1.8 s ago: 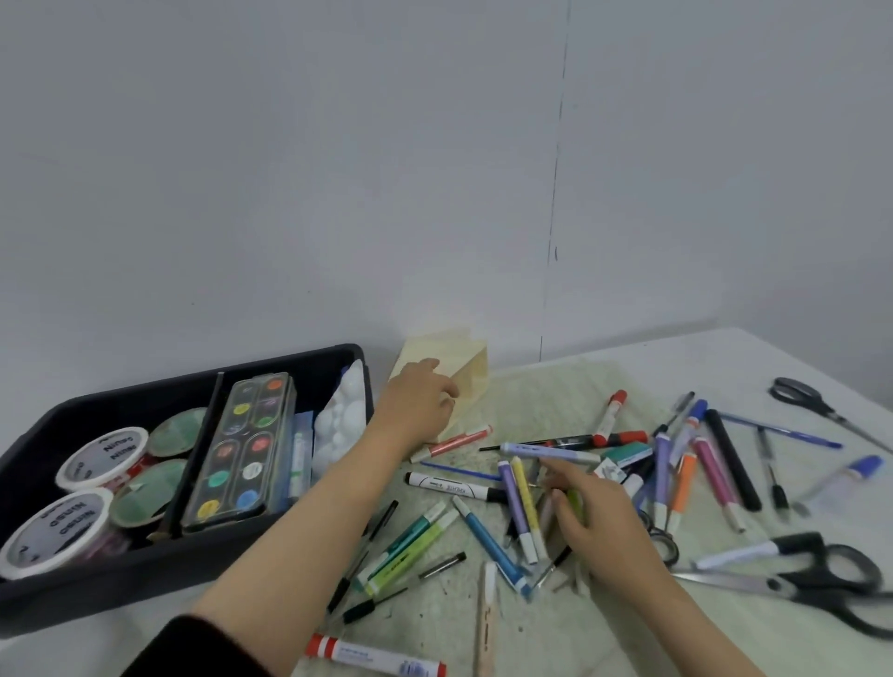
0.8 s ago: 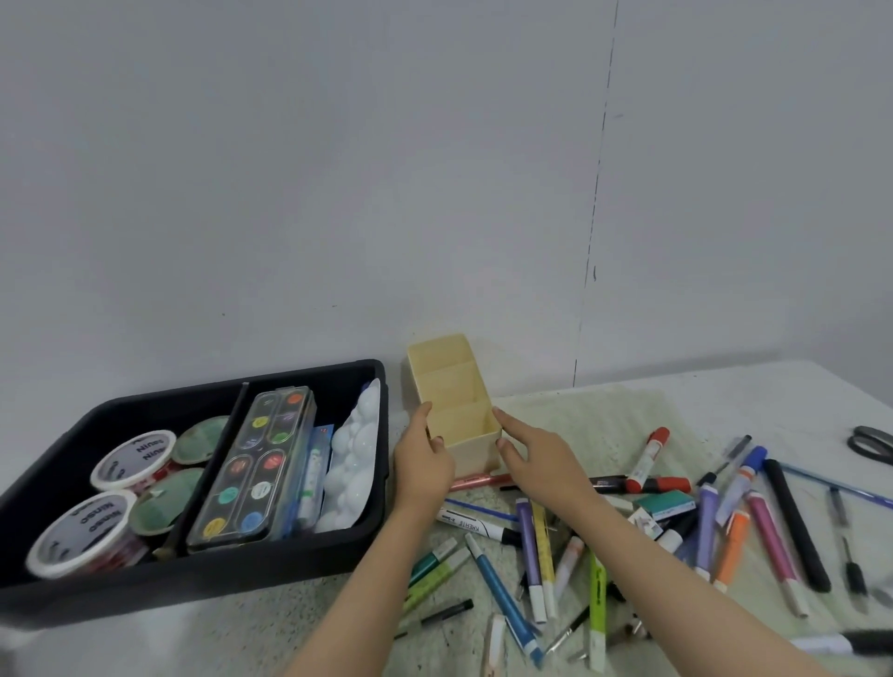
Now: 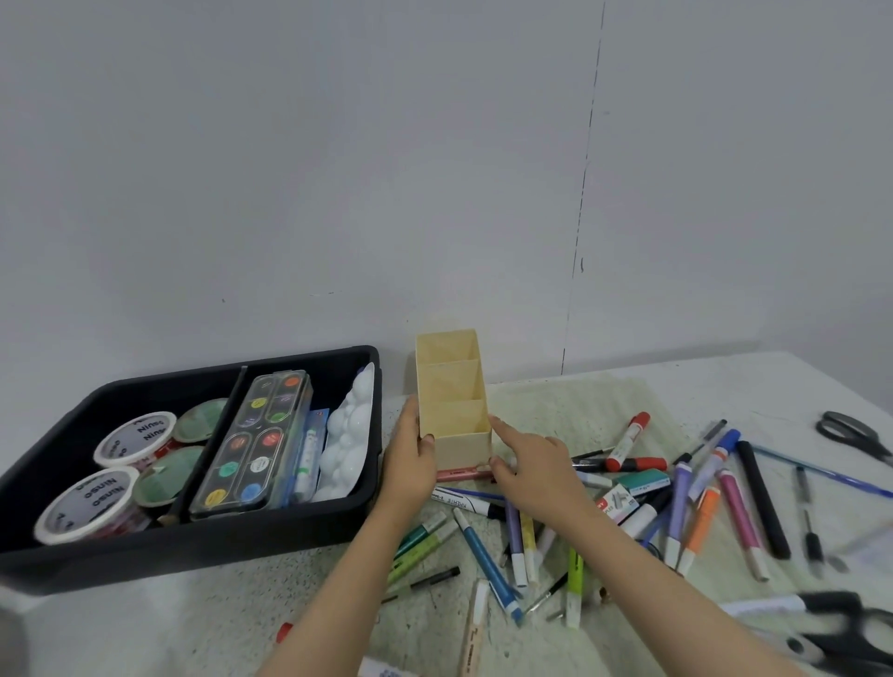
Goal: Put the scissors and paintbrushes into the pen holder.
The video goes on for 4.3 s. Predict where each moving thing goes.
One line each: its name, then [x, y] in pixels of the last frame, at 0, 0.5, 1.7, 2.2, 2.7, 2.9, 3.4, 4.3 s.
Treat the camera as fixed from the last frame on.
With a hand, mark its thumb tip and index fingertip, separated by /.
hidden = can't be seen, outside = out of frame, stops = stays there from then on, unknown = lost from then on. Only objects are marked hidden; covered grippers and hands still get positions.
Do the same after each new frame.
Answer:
large black-handled scissors: [809, 649] [809, 649] [795, 586] [677, 509] [653, 513] [656, 516] [618, 537] [411, 546]
small black-handled scissors: [868, 444] [868, 444] [868, 444] [872, 454] [864, 434] [807, 408] [636, 547] [404, 529]
left hand: [425, 436]/[419, 393] [462, 530]/[477, 502] [891, 673]/[857, 603] [778, 511]/[791, 508] [744, 499]/[749, 485] [734, 490]/[749, 480] [696, 522]/[706, 503] [452, 515]/[479, 521]
right hand: [492, 446]/[486, 402] [643, 534]/[622, 513] outside outside outside outside [745, 582]/[759, 613] [588, 599]/[558, 543]

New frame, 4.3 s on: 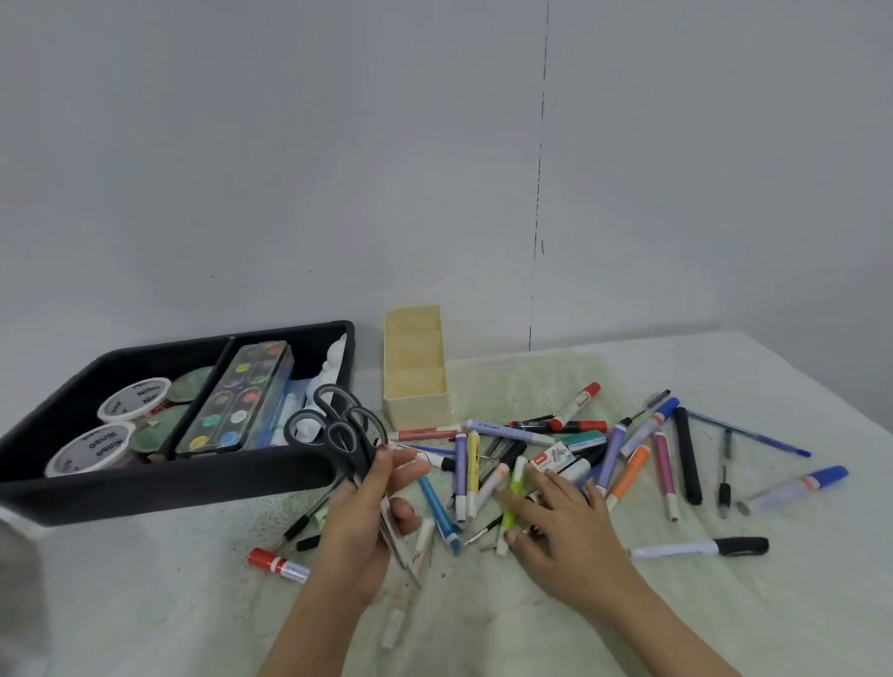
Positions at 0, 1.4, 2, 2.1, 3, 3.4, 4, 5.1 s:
large black-handled scissors: [366, 484] [321, 548] [363, 541] [373, 536] [418, 476] [427, 474] [446, 477] [445, 461]
small black-handled scissors: [363, 472] [336, 541] [372, 534] [382, 531] [425, 473] [433, 470] [461, 470] [466, 455]
small black-handled scissors: [556, 525] [556, 525] [556, 525] [556, 525] [556, 525] [543, 525] [507, 494] [463, 455]
left hand: [393, 449]/[416, 456] [355, 519]/[381, 523] [393, 518]/[416, 525] [403, 515]/[426, 522] [441, 456]/[463, 467] [457, 482]/[475, 468] [469, 471]/[499, 482] [482, 495]/[500, 504]
right hand: [511, 526]/[496, 485] [416, 520]/[410, 469] [478, 516]/[470, 479] [529, 504]/[522, 489] [568, 508]/[589, 498] [575, 513]/[586, 506] [526, 444]/[535, 446] [465, 404]/[469, 394]

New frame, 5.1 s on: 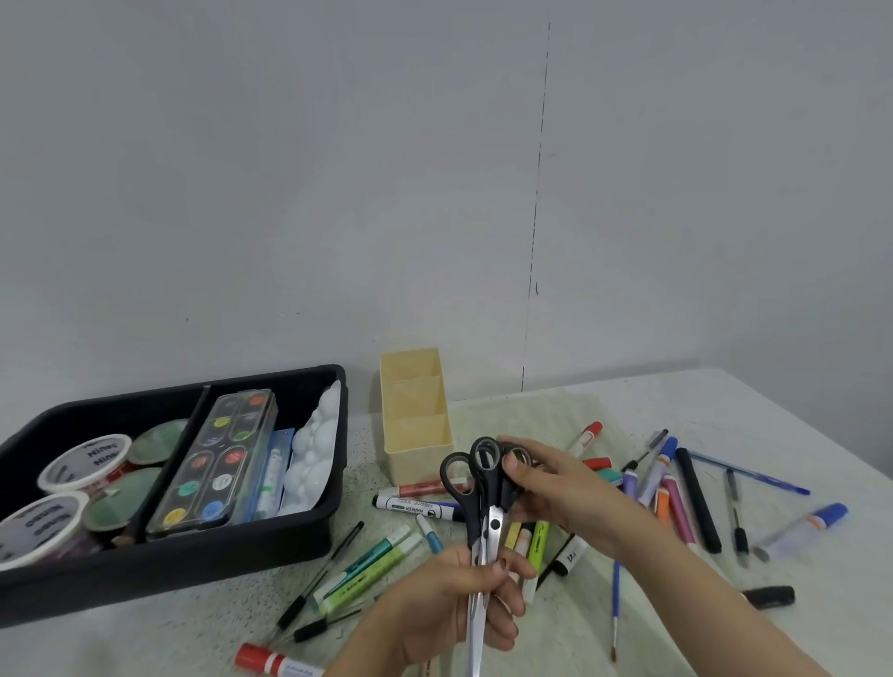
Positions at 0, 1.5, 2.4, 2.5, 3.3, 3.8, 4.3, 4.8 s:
large black-handled scissors: [476, 528] [420, 309] [421, 347] [427, 346] [425, 348] stops
small black-handled scissors: [487, 514] [426, 300] [409, 354] [411, 355] [413, 364] [414, 363] [411, 365] [409, 370]
small black-handled scissors: [494, 519] [429, 291] [431, 352] [424, 359] [426, 369] stops
left hand: [520, 566]/[540, 575] [382, 430]/[392, 414] [422, 355]/[412, 316] [420, 355]/[425, 318] [408, 351]/[406, 340] [403, 352]/[412, 342] [393, 348]/[400, 354] [390, 368]/[390, 353]
right hand: [492, 461]/[488, 448] [425, 289]/[424, 239] [418, 353]/[415, 300] [426, 348]/[423, 297] [445, 325]/[438, 308] [446, 333]/[437, 311] [435, 338]/[435, 300] [426, 357]/[438, 298]

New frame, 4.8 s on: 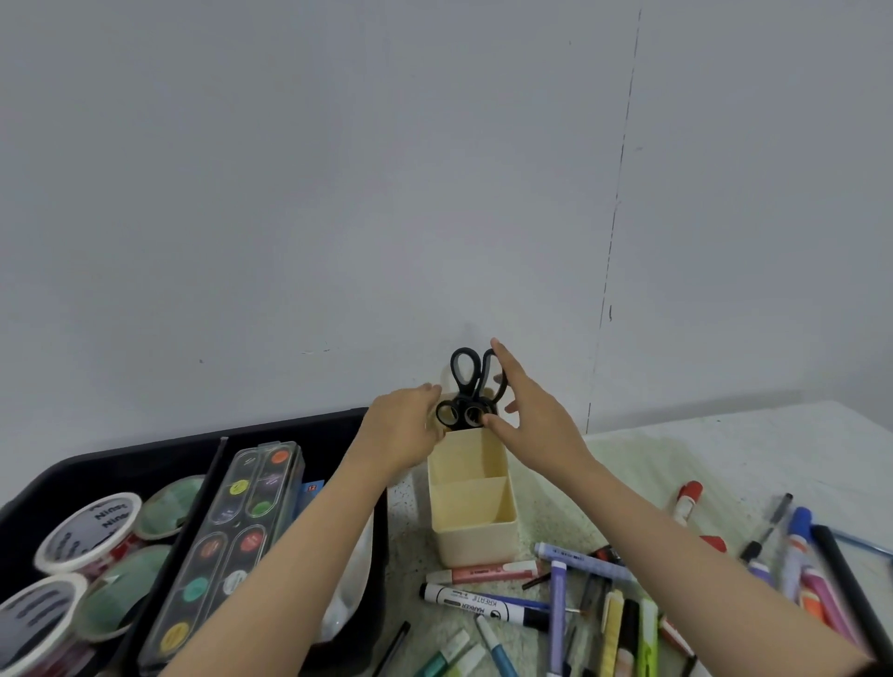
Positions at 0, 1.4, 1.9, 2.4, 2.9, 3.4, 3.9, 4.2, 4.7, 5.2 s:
blue paintbrush: [516, 602] [516, 602] [515, 615] [508, 614] [540, 585] [467, 570] [455, 586] [465, 557] [606, 609] [570, 635]
black paintbrush: [575, 563] [575, 563] [575, 563] [575, 563] [575, 563] [575, 563] [595, 533] [590, 511] outside outside
left hand: [435, 420]/[434, 398] [500, 658]/[551, 624] outside/[504, 646] outside/[505, 642] [518, 619]/[530, 579] [477, 607]/[511, 616] [466, 621]/[502, 618] [476, 587]/[510, 574] [608, 644]/[649, 672] [596, 663]/outside
right hand: [480, 408]/[495, 335] [576, 648]/[564, 609] [572, 604]/[565, 614] [561, 603]/[565, 616] [589, 558]/[585, 571] [625, 514]/[610, 523] [622, 499]/[606, 508] [621, 497]/[632, 490] [658, 635]/[653, 629] outside

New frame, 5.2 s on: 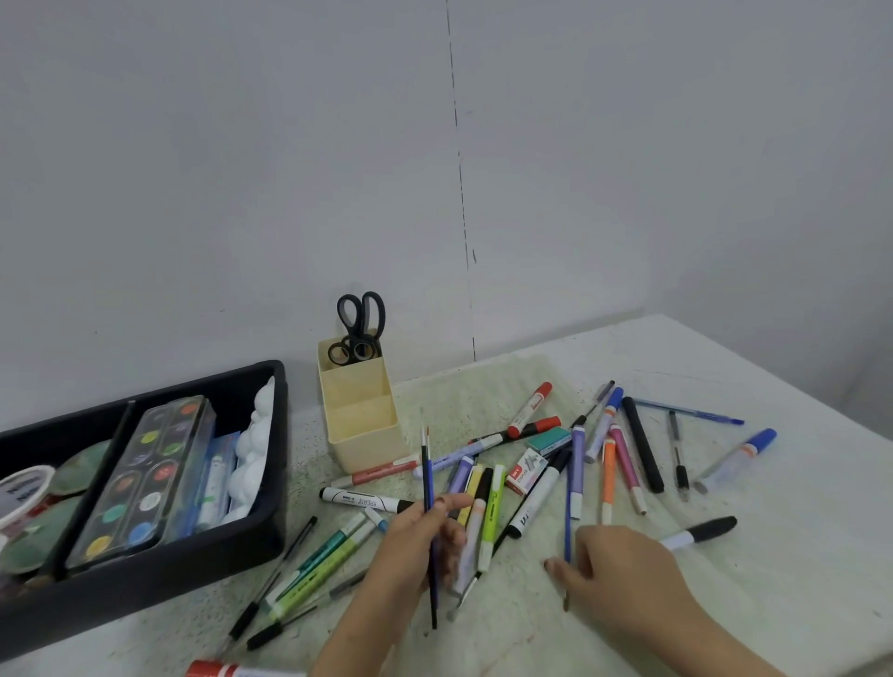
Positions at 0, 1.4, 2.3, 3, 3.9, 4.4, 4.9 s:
blue paintbrush: [427, 489] [455, 485] [448, 479] [367, 502] [412, 508] [410, 512] [392, 507]
black paintbrush: [430, 537] [472, 537] [457, 541] [371, 544] [391, 568] [382, 571] [358, 571]
blue paintbrush: [568, 530] [582, 479] [458, 467] [377, 505] [427, 512] [424, 512] [405, 509]
black paintbrush: [498, 544] [498, 544] [498, 544] [480, 573] [431, 541] [420, 556] [399, 553]
left hand: [442, 500]/[474, 504] [469, 501]/[496, 502] [470, 499]/[495, 504] [393, 515]/[424, 507] [437, 546]/[475, 550] [432, 544]/[475, 546] [413, 563]/[459, 552]
right hand: [539, 544]/[580, 561] [582, 524]/[599, 538] [500, 454]/[500, 443] [479, 570]/[471, 587] [433, 454]/[431, 405] [420, 447]/[417, 423] [393, 454]/[382, 427]

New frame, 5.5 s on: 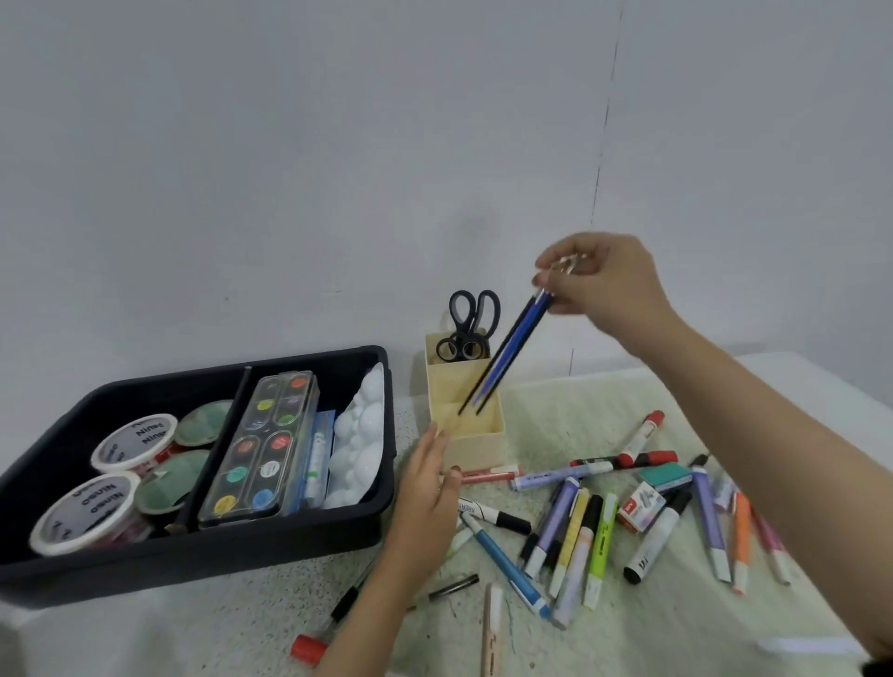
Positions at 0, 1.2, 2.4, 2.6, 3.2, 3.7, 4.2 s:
blue paintbrush: [519, 328] [430, 348] [420, 342] stops
black paintbrush: [505, 345] hidden [425, 336] stops
blue paintbrush: [523, 334] hidden [421, 348] stops
black paintbrush: [516, 352] hidden [427, 345] stops
white marker with black cap: [488, 515] [488, 515] [488, 515] [488, 515] [488, 515] [487, 517] [503, 460]
left hand: [454, 464]/[454, 422] [454, 466]/[432, 415] [452, 474]/[443, 419] [455, 481]/[442, 422] [455, 508]/[452, 449] [500, 516]/[516, 495] [512, 459]/[523, 437]
right hand: [539, 281]/[539, 272] [436, 302]/[423, 299] [445, 360]/[434, 339] [485, 397]/[477, 360] [552, 449]/[535, 436] [639, 445]/[617, 437] [614, 453]/[612, 450]

